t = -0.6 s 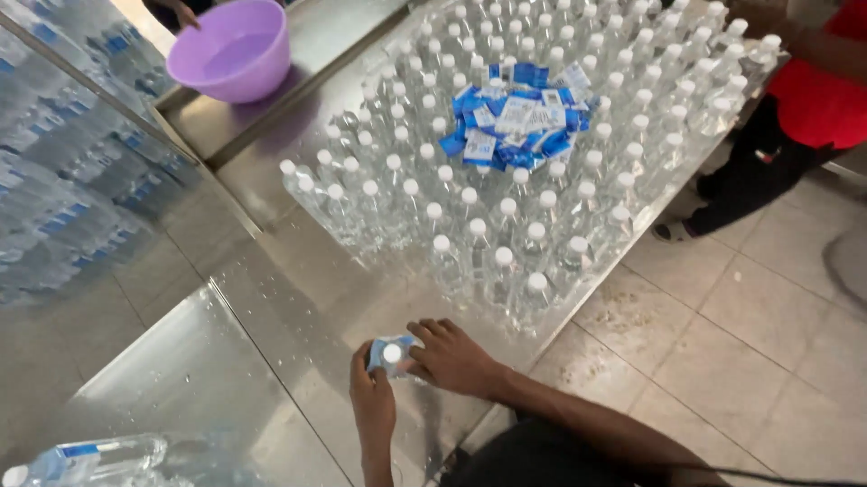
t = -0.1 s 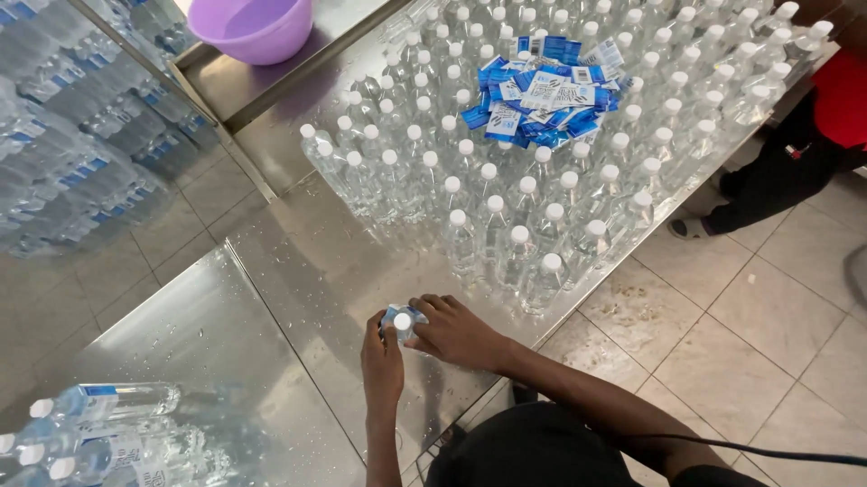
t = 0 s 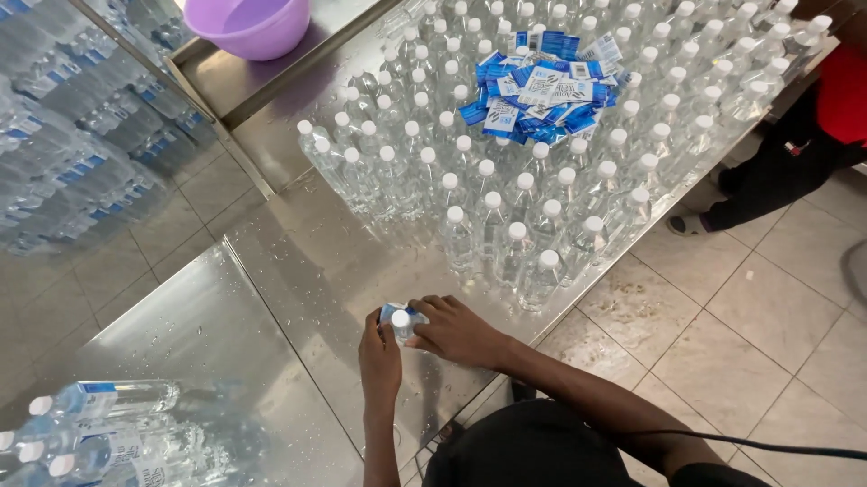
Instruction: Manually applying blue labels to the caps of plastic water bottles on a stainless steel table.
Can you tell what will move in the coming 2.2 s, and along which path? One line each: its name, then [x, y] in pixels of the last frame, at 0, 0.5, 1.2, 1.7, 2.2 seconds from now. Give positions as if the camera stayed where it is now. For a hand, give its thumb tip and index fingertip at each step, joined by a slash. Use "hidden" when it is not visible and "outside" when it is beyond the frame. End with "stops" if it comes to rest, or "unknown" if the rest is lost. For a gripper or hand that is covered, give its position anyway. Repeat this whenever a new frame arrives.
right hand: [409, 344]/[422, 335] [415, 334]/[415, 326] [861, 338]/[810, 373] unknown

